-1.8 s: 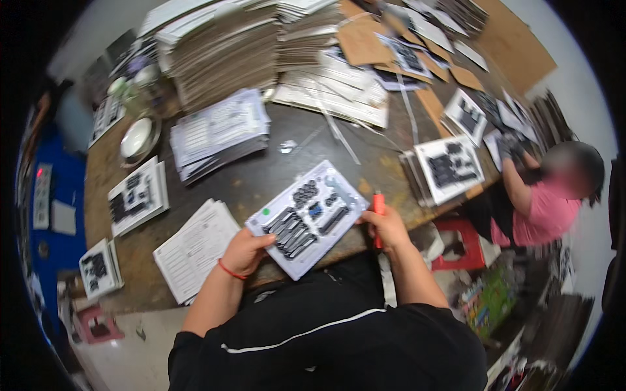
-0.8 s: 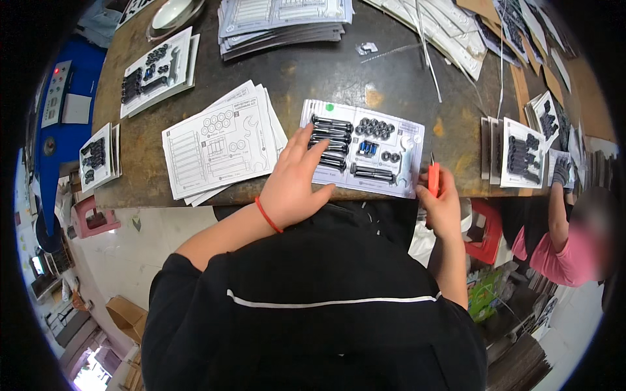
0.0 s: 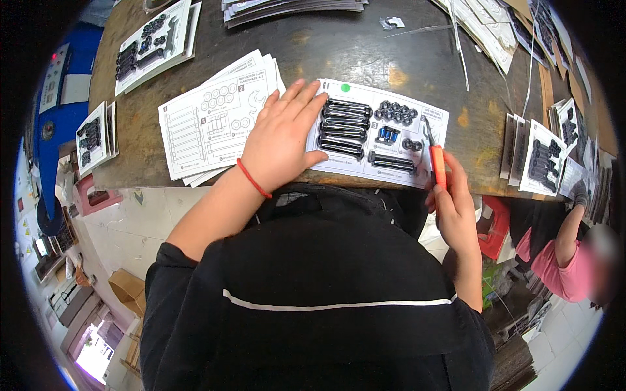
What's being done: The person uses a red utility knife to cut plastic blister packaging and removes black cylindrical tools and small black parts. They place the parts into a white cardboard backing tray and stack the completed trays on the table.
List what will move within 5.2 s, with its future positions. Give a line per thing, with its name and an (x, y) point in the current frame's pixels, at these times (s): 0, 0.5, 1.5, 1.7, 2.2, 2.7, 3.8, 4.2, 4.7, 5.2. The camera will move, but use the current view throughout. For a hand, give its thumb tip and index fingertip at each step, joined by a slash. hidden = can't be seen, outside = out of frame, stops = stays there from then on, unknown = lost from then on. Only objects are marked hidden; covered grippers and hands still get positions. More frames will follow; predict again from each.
red utility knife: (438, 170) (394, 164) (399, 197) (370, 187) (379, 193) (445, 177) (434, 187) (429, 86) (444, 99) (431, 126)
hardware blister card with green sticker: (378, 133) (381, 141) (406, 121) (412, 124) (416, 125) (417, 126) (400, 121) (394, 116) (393, 116) (389, 118)
bunch of long black bolts: (344, 128) (349, 137) (384, 122) (390, 135) (391, 138) (386, 138) (370, 85) stops
cluster of small black nuts: (396, 112) (400, 117) (415, 89) (411, 94) (406, 92) (407, 93) (422, 112) stops
left hand: (321, 153)/(327, 95) (329, 161)/(333, 112) (328, 98)/(340, 75) (327, 121)/(348, 106) (358, 107)/(380, 90) (352, 107)/(379, 91) (348, 106)/(362, 79) (380, 122)/(361, 67) stops
right hand: (436, 187)/(440, 154) (402, 169)/(398, 138) (396, 213)/(406, 177) (367, 209)/(374, 172) (378, 216)/(381, 181) (447, 197)/(431, 175) (434, 204)/(436, 169) (437, 94)/(425, 69) (459, 108)/(435, 87) (435, 128)/(426, 103)

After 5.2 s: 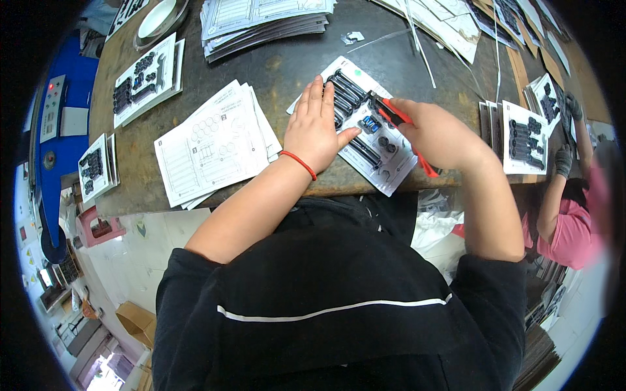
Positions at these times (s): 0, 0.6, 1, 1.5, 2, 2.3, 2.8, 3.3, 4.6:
red utility knife: (403, 127) (446, 98) stops
hardware blister card with green sticker: (358, 125) (364, 125) (357, 121) (355, 120) (354, 124) (355, 125) (342, 123) stops
bunch of long black bolts: (342, 98) (342, 98) (337, 95) (326, 102) (329, 100) (336, 87) (291, 85) (186, 150) (192, 157)
left hand: (354, 129)/(327, 84) (349, 162)/(331, 112) (342, 195)/(337, 146) (346, 195)/(340, 147) (347, 193)/(343, 144) (350, 193)/(344, 143) (346, 194)/(338, 144) (172, 189)/(169, 187) (184, 172)/(179, 175)
right hand: (404, 128)/(394, 106) (443, 110)/(449, 87) (330, 113)/(354, 72) (326, 120)/(330, 79) (332, 115)/(331, 76) (332, 98)/(335, 66) (296, 82)/(273, 74) (193, 166)/(179, 131) (211, 183)/(219, 169)

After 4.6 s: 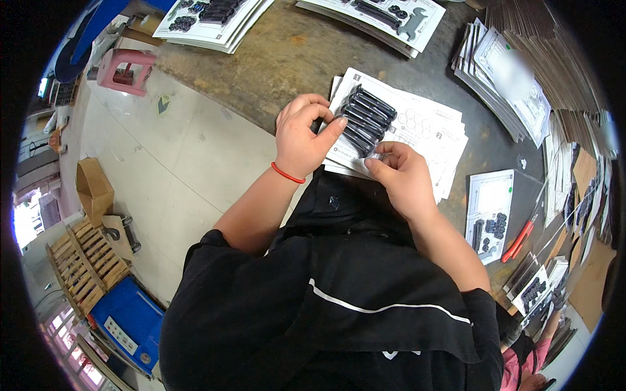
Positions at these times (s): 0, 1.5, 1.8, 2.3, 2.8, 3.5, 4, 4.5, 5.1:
red utility knife: (519, 239) (519, 239) (519, 239) (519, 239) (519, 239) (519, 239) (519, 239) (519, 239) (521, 222)
cluster of small black nuts: (500, 226) (500, 226) (500, 226) (500, 226) (500, 226) (500, 226) (500, 226) (497, 219) (493, 213)
left hand: (342, 124)/(330, 120) (344, 127)/(333, 114) (322, 110)/(313, 95) (337, 100)/(334, 76) (344, 108)/(336, 79) (350, 113)/(337, 77) (350, 107)/(347, 71) (416, 196)/(435, 175) (453, 262)/(470, 254)
right hand: (367, 164)/(374, 154) (368, 157)/(382, 147) (375, 161)/(387, 152) (369, 148)/(384, 103) (365, 156)/(380, 108) (396, 173)/(410, 146) (419, 200)/(444, 176) (480, 221)/(495, 212) (508, 231)/(515, 233)

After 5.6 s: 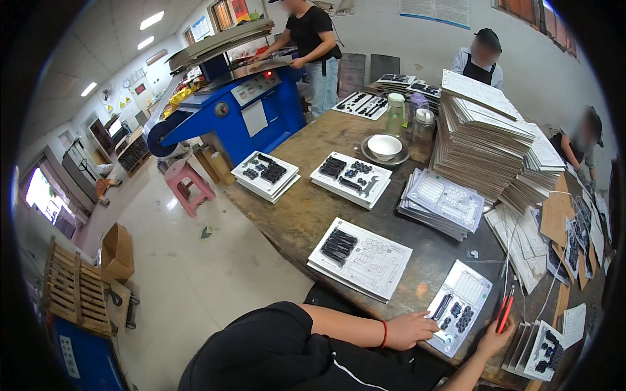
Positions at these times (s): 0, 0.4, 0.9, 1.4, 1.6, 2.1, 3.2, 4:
red utility knife: (506, 312) (510, 315) (469, 355) (449, 368) (436, 376) (447, 371) (434, 362) outside
hardware blister card with green sticker: (457, 307) (457, 306) (459, 316) (456, 315) (457, 317) (442, 328) (441, 329) (448, 325)
cluster of small black nuts: (465, 319) (467, 315) (461, 327) (458, 329) (458, 329) (454, 338) stops
left hand: (414, 340)/(428, 338) (412, 335)/(420, 331) (432, 332)/(448, 315) (437, 341)/(456, 315) (437, 339)/(456, 314) (429, 342)/(447, 316) (426, 338)/(444, 318) (428, 324)/(446, 314)
right hand: (498, 322)/(508, 317) (501, 321)/(515, 314) (463, 367)/(473, 356) (440, 380)/(452, 368) outside/(438, 379) (432, 386)/(449, 373) (412, 383)/(435, 365) outside/(462, 390)

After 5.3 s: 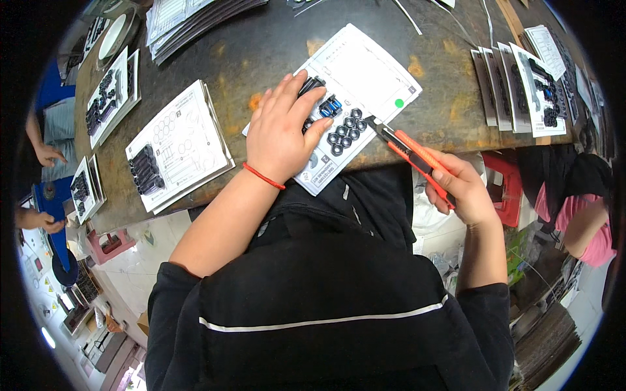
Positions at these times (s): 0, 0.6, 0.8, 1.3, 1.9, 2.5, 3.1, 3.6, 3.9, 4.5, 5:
red utility knife: (411, 153) (426, 129) (417, 128) (375, 106) (426, 57) (411, 64) stops
hardware blister card with green sticker: (334, 109) (329, 100) (302, 104) (303, 104) (297, 93) (308, 97) (308, 116) (315, 116) stops
cluster of small black nuts: (346, 132) (350, 119) (313, 128) (310, 128) (306, 118) (323, 114) (346, 94) (348, 94) (348, 94) (355, 95) (360, 98)
left hand: (325, 121)/(321, 90) (324, 115)/(318, 86) (309, 119)/(306, 95) (315, 141)/(311, 116) (315, 129)/(304, 105) (271, 123)/(262, 97) (329, 127)/(318, 90) stops
right hand: (433, 168)/(416, 153) (443, 155)/(432, 125) (441, 148)/(432, 122) (408, 115)/(391, 95) (430, 84)/(431, 53) (346, 149)/(345, 128) (341, 93)/(349, 75) (343, 89)/(354, 84) (344, 93)/(354, 88) (355, 94)/(364, 88) (355, 106)/(365, 80)

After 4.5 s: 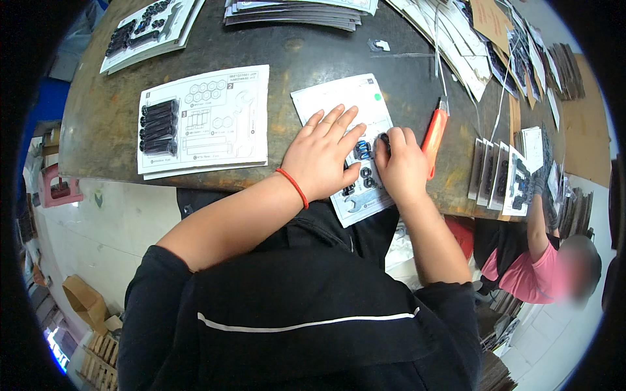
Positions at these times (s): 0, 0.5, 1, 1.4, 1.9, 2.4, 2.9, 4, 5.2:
red utility knife: (435, 138) (435, 138) (435, 138) (435, 138) (435, 138) (435, 138) (435, 138) (431, 124) (398, 186)
cluster of small black nuts: (386, 144) (391, 148) (389, 153) (393, 155) (397, 153) (291, 123) (214, 90) (205, 89) (205, 89)
left hand: (354, 162)/(364, 125) (352, 161)/(362, 124) (358, 157)/(369, 129) (371, 149)/(386, 137) (374, 146)/(390, 136) (271, 127)/(282, 108) (199, 103)/(202, 84) (346, 172)/(342, 130) (339, 197)/(341, 123)
right hand: (384, 141)/(393, 139) (381, 152)/(397, 135) (381, 165)/(397, 143) (384, 162)/(397, 149) (390, 162)/(402, 147) (300, 138)/(304, 112) (227, 103)/(227, 81) (431, 145)/(446, 127) (413, 194)/(400, 174)

